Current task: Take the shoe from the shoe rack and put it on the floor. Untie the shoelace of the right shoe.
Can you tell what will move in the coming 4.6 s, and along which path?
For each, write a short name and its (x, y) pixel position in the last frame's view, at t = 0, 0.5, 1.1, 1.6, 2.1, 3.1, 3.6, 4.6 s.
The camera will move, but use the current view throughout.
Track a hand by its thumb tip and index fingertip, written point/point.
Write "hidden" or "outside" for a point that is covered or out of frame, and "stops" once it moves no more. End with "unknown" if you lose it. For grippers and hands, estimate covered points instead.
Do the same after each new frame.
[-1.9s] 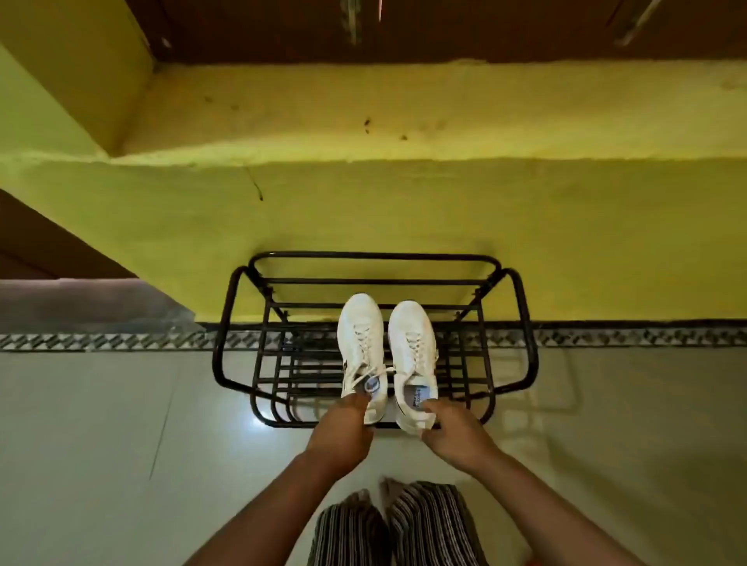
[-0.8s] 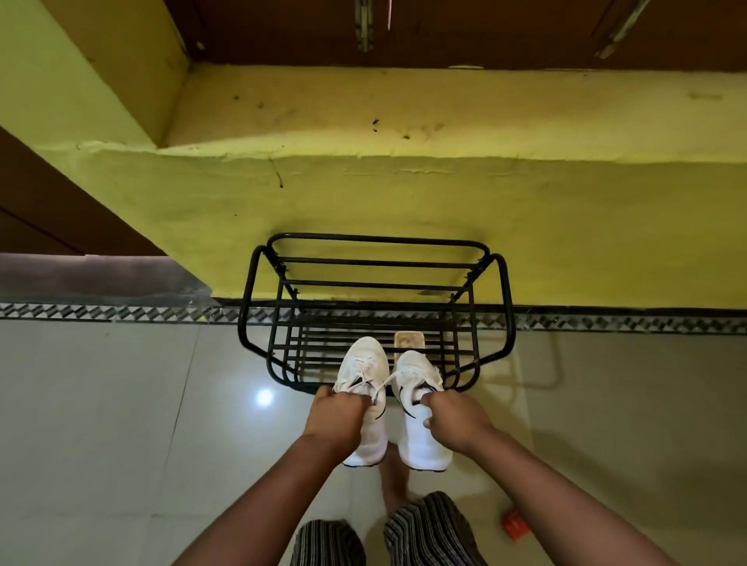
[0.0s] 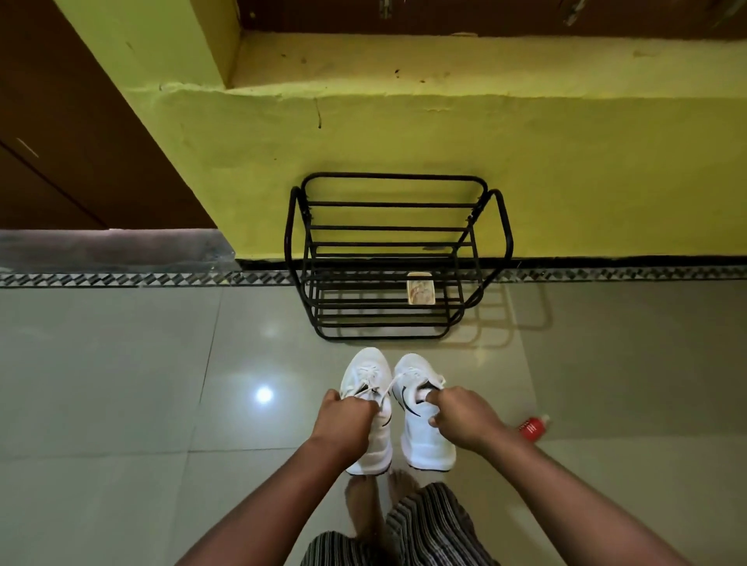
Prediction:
white sneaker (left foot): (366, 408) (368, 404) (368, 415) (369, 425) stops
white sneaker (right foot): (423, 412) (407, 404) (397, 414) (396, 428) stops
left hand: (352, 417)/(370, 410) (355, 411)/(371, 399) (372, 448)/(377, 442) (377, 448)/(378, 442) (381, 449)/(375, 450) (394, 445)/(388, 430) (390, 447)/(392, 435) (387, 446)/(389, 441)
right hand: (432, 411)/(423, 395) (413, 407)/(406, 397) (405, 447)/(406, 442) (397, 447)/(394, 440) (398, 453)/(394, 443) (410, 427)/(411, 418) (397, 439)/(400, 423) (394, 420)/(396, 421)

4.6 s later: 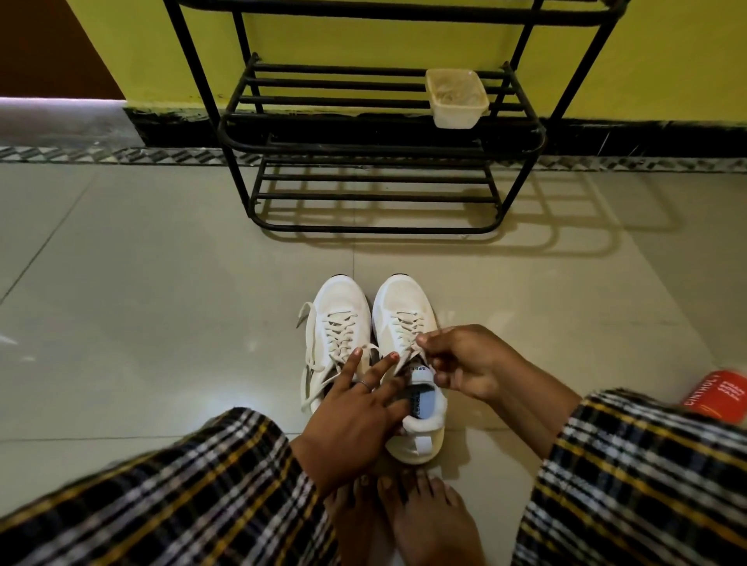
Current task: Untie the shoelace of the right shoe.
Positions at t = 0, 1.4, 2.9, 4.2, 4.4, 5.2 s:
left hand: (389, 419)/(394, 412) (403, 446)/(420, 425) (402, 435)/(409, 437) (407, 439)/(419, 429) (405, 440)/(414, 439) (409, 446)/(412, 437)
right hand: (407, 347)/(412, 347) (428, 395)/(425, 379) (422, 385)/(427, 382) (448, 347)/(453, 351) (443, 349)/(427, 335) (416, 365)/(405, 375)

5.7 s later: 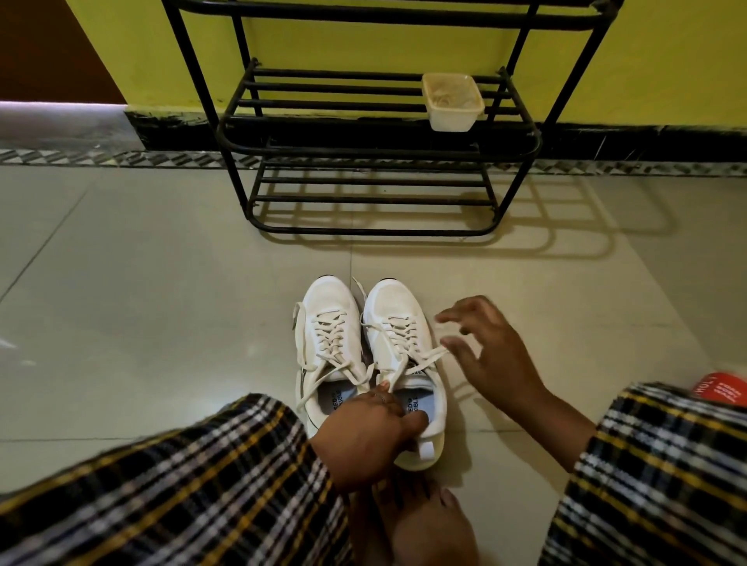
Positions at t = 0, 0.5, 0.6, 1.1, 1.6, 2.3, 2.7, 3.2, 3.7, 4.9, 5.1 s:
left hand: (409, 434)/(404, 431) (409, 446)/(403, 443) (409, 444)/(400, 444) (408, 442)/(404, 437) (407, 445)/(401, 444) (393, 447)/(406, 440) (417, 439)/(420, 416) (405, 347)/(394, 342) (406, 353)/(413, 333) (414, 357)/(413, 356) (380, 300)/(385, 307)
right hand: (441, 336)/(436, 319) (424, 366)/(425, 374) (431, 367)/(430, 369) (442, 357)/(444, 334) (443, 370)/(444, 372) (460, 387)/(454, 391) (473, 351)/(479, 339) (421, 354)/(428, 335) (424, 355)/(435, 364) (425, 371)/(440, 383) (433, 372)/(442, 382)

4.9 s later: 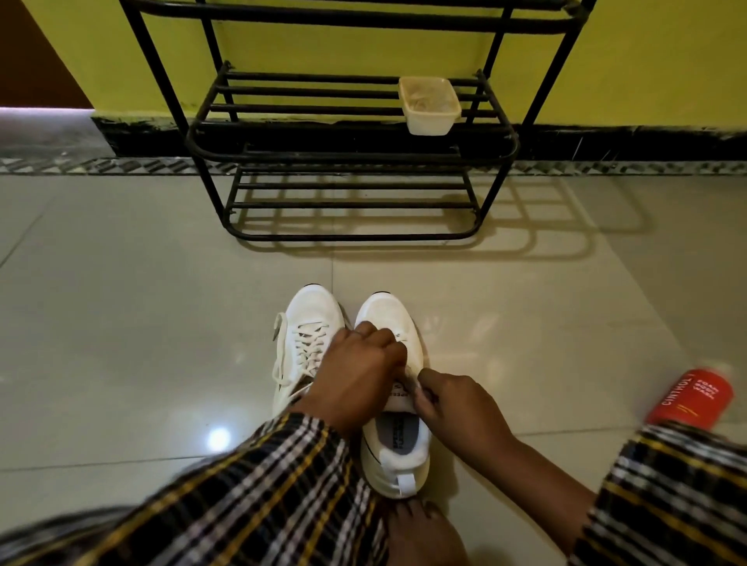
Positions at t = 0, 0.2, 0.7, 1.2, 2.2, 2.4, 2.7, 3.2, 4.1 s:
left hand: (397, 368)/(396, 367) (360, 311)/(365, 318) (391, 337)/(392, 316) (389, 364)/(385, 366) (329, 347)/(329, 342) (393, 365)/(376, 350) (379, 369)/(372, 381) (383, 374)/(381, 380) (381, 377)/(374, 392)
right hand: (409, 382)/(424, 393) (416, 383)/(426, 392) (409, 385)/(423, 395) (411, 381)/(417, 384) (426, 375)/(447, 397) (420, 378)/(442, 398) (420, 386)/(442, 404) (401, 407)/(403, 388) (409, 391)/(402, 369)

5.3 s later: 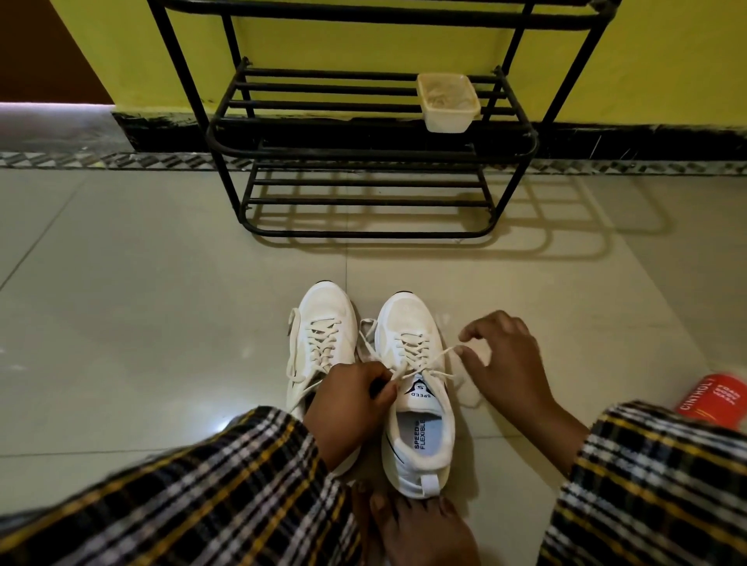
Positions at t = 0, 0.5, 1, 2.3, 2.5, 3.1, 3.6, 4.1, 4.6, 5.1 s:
left hand: (398, 375)/(385, 393) (400, 375)/(391, 389) (401, 378)/(396, 388) (411, 364)/(426, 351) (423, 368)/(417, 364) (404, 355)/(414, 331) (365, 329)/(371, 327) (418, 358)/(418, 353) (409, 350)/(411, 352) (347, 316)/(368, 301)
right hand: (457, 349)/(459, 340) (406, 387)/(410, 386) (458, 369)/(473, 373) (433, 371)/(458, 393) (425, 371)/(440, 389) (422, 375)/(447, 398) (425, 374)/(450, 400) (422, 377)/(444, 400) stops

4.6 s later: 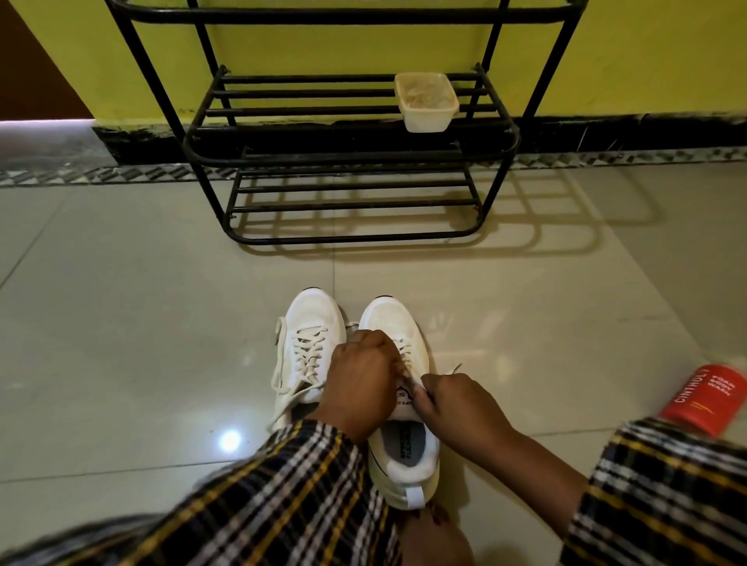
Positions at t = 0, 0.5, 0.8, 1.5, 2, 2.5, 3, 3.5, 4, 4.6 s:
left hand: (395, 356)/(398, 358) (330, 325)/(351, 308) (402, 374)/(399, 362) (326, 314)/(316, 292) (379, 375)/(371, 385) stops
right hand: (407, 381)/(431, 405) (406, 383)/(432, 405) (407, 382)/(429, 405) (408, 382)/(432, 404) (422, 382)/(437, 409) (383, 373)/(386, 370) (434, 357)/(436, 363) (395, 404)/(399, 388) (461, 342)/(467, 347) (386, 375)/(389, 368)

